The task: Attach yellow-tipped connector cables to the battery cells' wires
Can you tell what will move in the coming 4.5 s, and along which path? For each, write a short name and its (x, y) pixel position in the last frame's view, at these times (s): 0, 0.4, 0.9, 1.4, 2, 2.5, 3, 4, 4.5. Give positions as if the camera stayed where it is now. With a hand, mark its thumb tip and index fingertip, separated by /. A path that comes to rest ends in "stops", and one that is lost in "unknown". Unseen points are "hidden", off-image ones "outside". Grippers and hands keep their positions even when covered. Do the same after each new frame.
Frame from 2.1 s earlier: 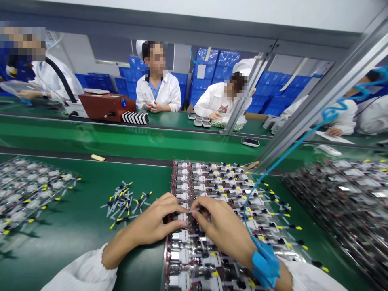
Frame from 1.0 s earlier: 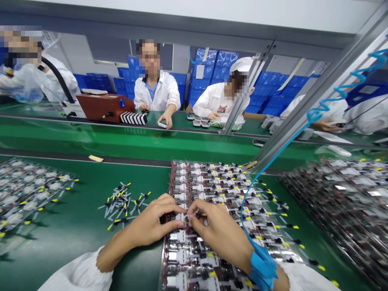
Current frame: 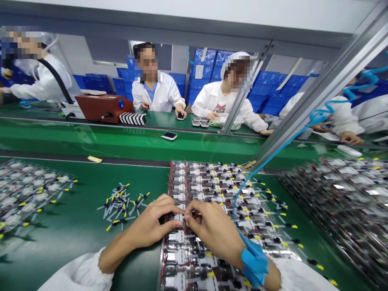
yellow-tipped connector cable: (187, 214) (186, 213) (203, 216) (213, 208) (213, 208) hidden hidden hidden hidden
yellow-tipped connector cable: hidden hidden hidden hidden (143, 192) (194, 206) (189, 204) (183, 200) (184, 204)
left hand: (183, 224)/(186, 217) (182, 222)/(184, 217) (180, 226)/(181, 226) (140, 200)/(142, 196) (145, 189)/(146, 193) (203, 214)/(195, 200) (174, 201)/(185, 210) (182, 212)/(185, 199) (182, 213)/(183, 199)
right hand: (191, 217)/(185, 220) (188, 216)/(184, 219) (216, 214)/(208, 210) (227, 217)/(220, 215) (228, 210)/(218, 206) (202, 223)/(189, 224) (215, 201)/(216, 209) (190, 205)/(187, 208) (189, 207)/(187, 209)

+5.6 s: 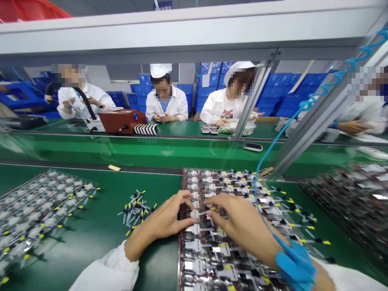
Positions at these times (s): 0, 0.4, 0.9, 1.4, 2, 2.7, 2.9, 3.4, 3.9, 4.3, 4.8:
yellow-tipped connector cable: (207, 211) (222, 207) (222, 207) hidden hidden hidden hidden hidden hidden hidden hidden
yellow-tipped connector cable: hidden (150, 205) (164, 193) (188, 202) (208, 193) (203, 198) (199, 198) (197, 198) (197, 199) (214, 197) (230, 203)
left hand: (195, 222)/(193, 199) (154, 207)/(157, 206) (166, 190)/(170, 190) (188, 207)/(187, 194) (186, 200)/(192, 201) (192, 207)/(196, 205) (194, 205)/(194, 200) (196, 205)/(196, 198) stops
right hand: (210, 212)/(204, 208) (237, 213)/(234, 211) (229, 205)/(219, 199) (193, 205)/(190, 204) (218, 195)/(205, 193) (211, 198)/(206, 199) (207, 198)/(202, 200) (202, 197)/(198, 199) (204, 200)/(199, 203) (216, 196)/(217, 197) (240, 210)/(238, 214)

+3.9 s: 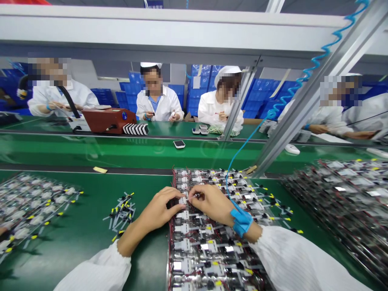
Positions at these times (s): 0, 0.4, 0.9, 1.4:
yellow-tipped connector cable: (187, 199) (202, 196) (216, 201) (216, 201)
right hand: (194, 199)/(189, 203) (204, 195)/(205, 196) (226, 207)/(224, 212) (232, 209)/(229, 209)

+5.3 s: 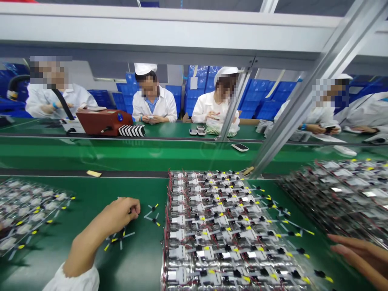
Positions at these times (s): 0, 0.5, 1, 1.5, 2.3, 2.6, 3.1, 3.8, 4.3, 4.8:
yellow-tipped connector cable: hidden (121, 201) (144, 197) (196, 203) (211, 217) (200, 202) (195, 198) (188, 200) (184, 203) (183, 202)
left hand: (133, 214)/(136, 216) (123, 211)/(123, 213) (144, 190)/(141, 193) (194, 208)/(193, 209) (190, 213)/(191, 212) (193, 204)/(193, 205) (173, 206)/(183, 211) (171, 206)/(184, 211) (181, 209)/(182, 203) (182, 210)/(183, 202)

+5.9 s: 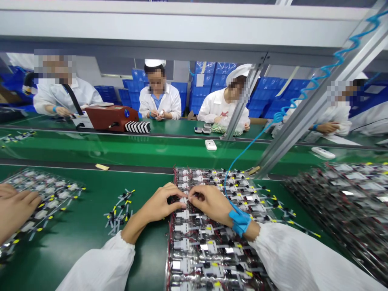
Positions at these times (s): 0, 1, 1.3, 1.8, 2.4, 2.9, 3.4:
yellow-tipped connector cable: (188, 198) (187, 198) (188, 198) (187, 199) (189, 199) (189, 200) (202, 194)
left hand: (187, 206)/(188, 199) (187, 206)/(187, 199) (187, 206)/(188, 199) (188, 206)/(188, 200) (185, 202)/(185, 197) (183, 206)/(187, 199) (172, 199)/(179, 195)
right hand: (192, 199)/(188, 203) (191, 200)/(189, 203) (192, 200)/(189, 203) (191, 199)/(188, 203) (196, 208)/(191, 207) (201, 211)/(191, 213) (208, 198)/(201, 199)

